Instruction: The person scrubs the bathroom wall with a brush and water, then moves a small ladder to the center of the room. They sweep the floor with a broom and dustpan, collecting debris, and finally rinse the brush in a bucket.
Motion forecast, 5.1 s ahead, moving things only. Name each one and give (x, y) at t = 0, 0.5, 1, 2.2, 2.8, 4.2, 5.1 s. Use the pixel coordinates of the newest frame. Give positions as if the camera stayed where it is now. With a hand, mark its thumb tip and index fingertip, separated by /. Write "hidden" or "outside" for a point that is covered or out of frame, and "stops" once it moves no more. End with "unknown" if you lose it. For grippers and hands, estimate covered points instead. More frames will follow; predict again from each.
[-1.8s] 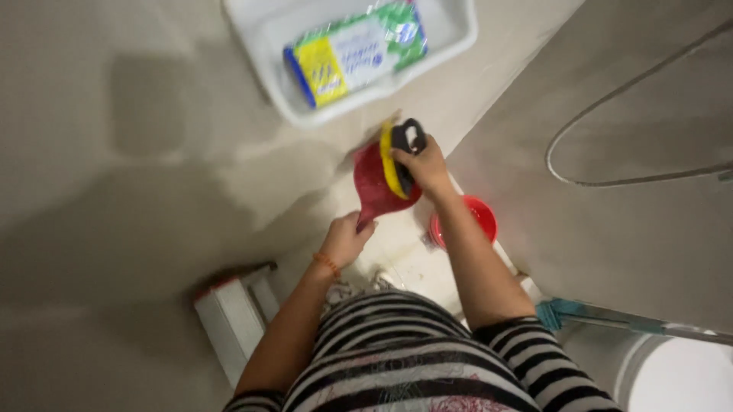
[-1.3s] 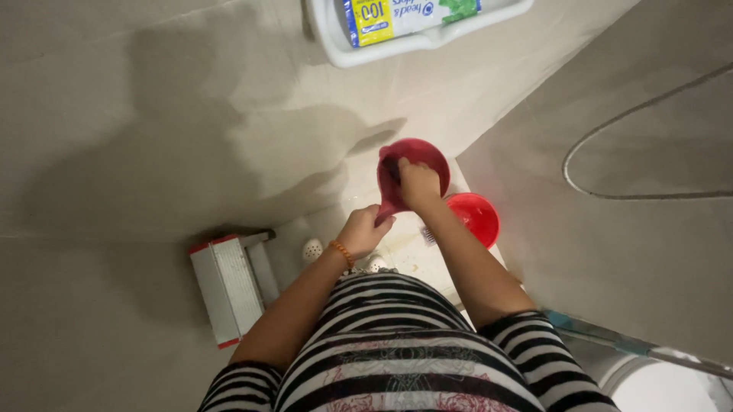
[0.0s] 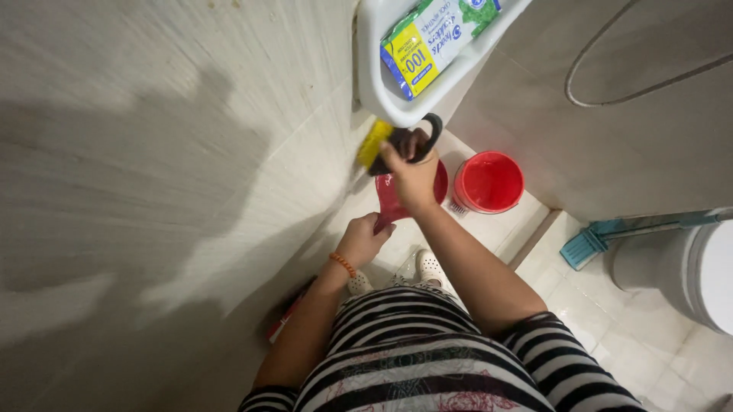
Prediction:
scrub brush with yellow bristles and black handle: (392, 147) (377, 152) (415, 183) (469, 160) (433, 130) (449, 162) (492, 81)
dark red plastic water dipper: (405, 192) (414, 188) (404, 191) (464, 181) (429, 169) (439, 154) (472, 127)
left hand: (393, 226)/(384, 225) (392, 229)/(382, 229) (398, 228)/(388, 232) (459, 215)/(450, 221) (420, 201)/(412, 201) (428, 191)/(418, 190) (462, 159)/(451, 164)
right hand: (382, 150)/(404, 158) (360, 174)/(374, 163) (409, 179)/(414, 159) (468, 172)/(470, 156) (432, 121)/(442, 115) (445, 172)/(432, 155) (488, 82)/(503, 53)

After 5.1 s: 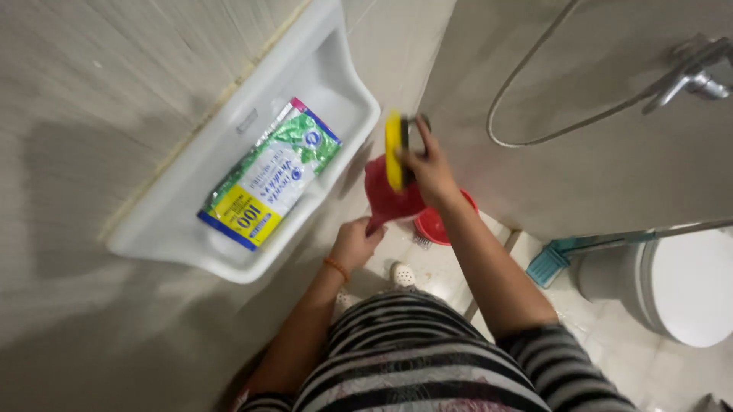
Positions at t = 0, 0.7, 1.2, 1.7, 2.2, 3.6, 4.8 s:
scrub brush with yellow bristles and black handle: (403, 150) (399, 94) (401, 105) (416, 62) (425, 28) (463, 167) (417, 141)
dark red plastic water dipper: (393, 193) (386, 176) (397, 160) (399, 153) (399, 154) (441, 182) (425, 147)
left hand: (386, 228)/(378, 232) (384, 215)/(374, 222) (391, 199)/(385, 202) (392, 193)/(382, 202) (397, 193)/(388, 201) (430, 223)/(430, 226) (413, 180)/(417, 193)
right hand: (398, 153)/(411, 121) (388, 96)/(413, 74) (397, 100)/(417, 84) (404, 69)/(434, 39) (405, 46)/outside (453, 185)/(469, 176) (422, 164)/(427, 138)

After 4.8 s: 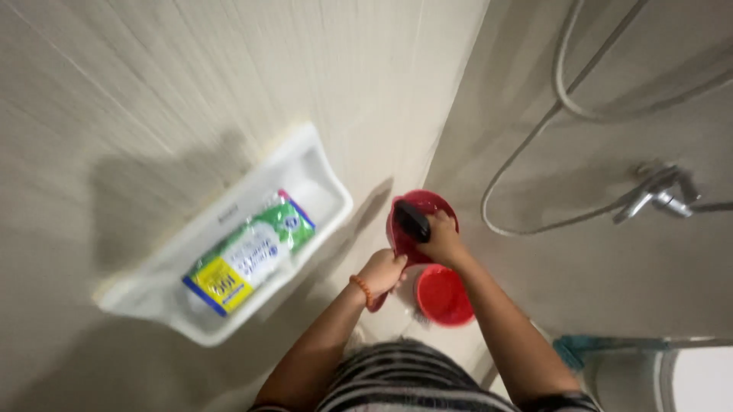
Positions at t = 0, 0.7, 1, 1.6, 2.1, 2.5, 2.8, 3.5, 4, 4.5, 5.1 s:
scrub brush with yellow bristles and black handle: (412, 221) (458, 50) (418, 71) (456, 49) (417, 85) (413, 84) (449, 84) (414, 208) (423, 102) outside (425, 36)
dark red plastic water dipper: (417, 228) (417, 185) (416, 181) (424, 176) (415, 186) (412, 191) (416, 189) (418, 219) (410, 195) (418, 185) (422, 180)
left hand: (404, 257)/(407, 269) (398, 217)/(401, 229) (403, 213)/(407, 226) (406, 207)/(411, 219) (402, 214)/(403, 227) (401, 221)/(405, 232) (398, 221)/(402, 231) (408, 250)/(411, 264) (396, 226)/(402, 238) (398, 218)/(408, 229) (404, 212)/(412, 223)
right hand: (415, 242)/(421, 219) (429, 80)/(487, 44) (404, 104)/(451, 61) (430, 79)/(473, 52) (413, 109)/(457, 74) (404, 108)/(439, 75) (431, 110)/(470, 83) (424, 227)/(425, 196) (418, 133)/(443, 86) (451, 13)/(492, 3) (405, 76)/(451, 32)

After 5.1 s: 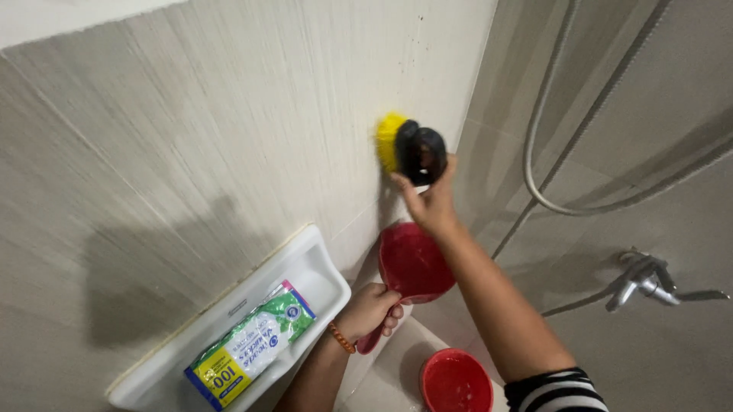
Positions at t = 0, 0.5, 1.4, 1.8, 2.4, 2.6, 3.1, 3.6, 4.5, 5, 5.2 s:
scrub brush with yellow bristles and black handle: (409, 149) (444, 146) (412, 265) (407, 263) (468, 52) (434, 77) (436, 55) (484, 16) (452, 41) (419, 58) (461, 50)
dark red plastic water dipper: (415, 264) (420, 260) (415, 272) (412, 275) (423, 252) (425, 250) (432, 241) (431, 242) (425, 250) (419, 259) (417, 261)
left hand: (399, 296)/(407, 307) (402, 290)/(410, 300) (403, 302)/(411, 316) (399, 302)/(407, 314) (405, 280)/(405, 292) (408, 279)/(416, 292) (414, 271)/(420, 284) (413, 267)/(422, 282) (411, 278)/(415, 291) (405, 287)/(407, 300) (403, 290)/(407, 304)
right hand: (394, 178)/(430, 146) (422, 168)/(455, 148) (419, 279)/(425, 253) (422, 280)/(414, 246) (444, 81)/(495, 56) (421, 111)/(463, 82) (424, 94)/(465, 60) (460, 47)/(510, 17) (432, 84)/(480, 48) (408, 99)/(445, 65) (435, 84)/(483, 59)

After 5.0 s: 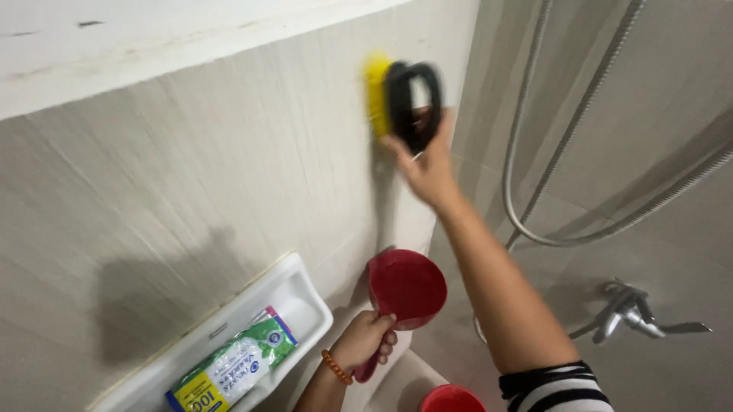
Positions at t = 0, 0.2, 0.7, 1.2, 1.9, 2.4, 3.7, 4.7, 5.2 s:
scrub brush with yellow bristles and black handle: (399, 103) (438, 95) (393, 117) (443, 116) (399, 296) (423, 155) (431, 192) (425, 257) (463, 76)
dark red plastic water dipper: (407, 290) (404, 292) (406, 294) (406, 291) (404, 307) (400, 300) (402, 298) (423, 287) (427, 258)
left hand: (392, 318)/(394, 331) (390, 320)/(395, 335) (392, 321)/(397, 336) (392, 318)/(400, 332) (403, 334)/(403, 355) (390, 326)/(395, 342) (391, 327)/(396, 343) (413, 307)/(414, 327) (420, 286)/(421, 303)
right hand: (390, 139)/(423, 109) (415, 125)/(459, 103) (391, 150)/(423, 117) (421, 141)/(465, 122) (404, 325)/(412, 291) (403, 185)/(453, 142) (417, 200)/(468, 181) (432, 275)/(433, 229) (447, 90)/(508, 64)

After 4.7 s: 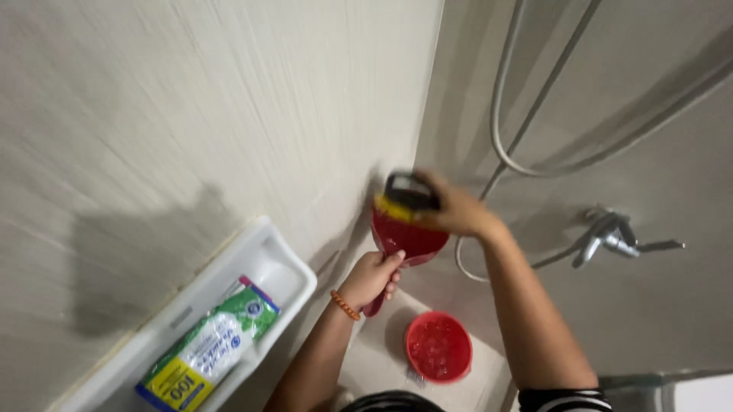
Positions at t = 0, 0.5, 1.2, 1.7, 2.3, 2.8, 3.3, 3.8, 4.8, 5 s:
scrub brush with yellow bristles and black handle: (409, 201) outside outside (450, 29) (420, 11) (391, 197) (391, 271) (387, 174) (394, 198) (386, 195)
dark red plastic water dipper: (408, 232) (411, 202) (412, 204) (410, 212) (399, 228) (389, 244) (395, 270) (374, 269) stops
left hand: (400, 253)/(402, 272) (406, 232)/(408, 249) (408, 235)/(406, 249) (404, 241)/(404, 256) (393, 260)/(389, 276) (393, 274)/(385, 293) (399, 308)/(391, 323) (384, 305)/(378, 319) (384, 302)/(379, 312) (382, 302)/(374, 316)
right hand: (417, 219)/(415, 170) outside (409, 7)/outside (431, 37)/(493, 19) (399, 25)/outside (398, 220)/(397, 172) (392, 287)/(391, 248) (382, 190)/(419, 174) (385, 195)/(417, 192) (378, 198)/(409, 199)

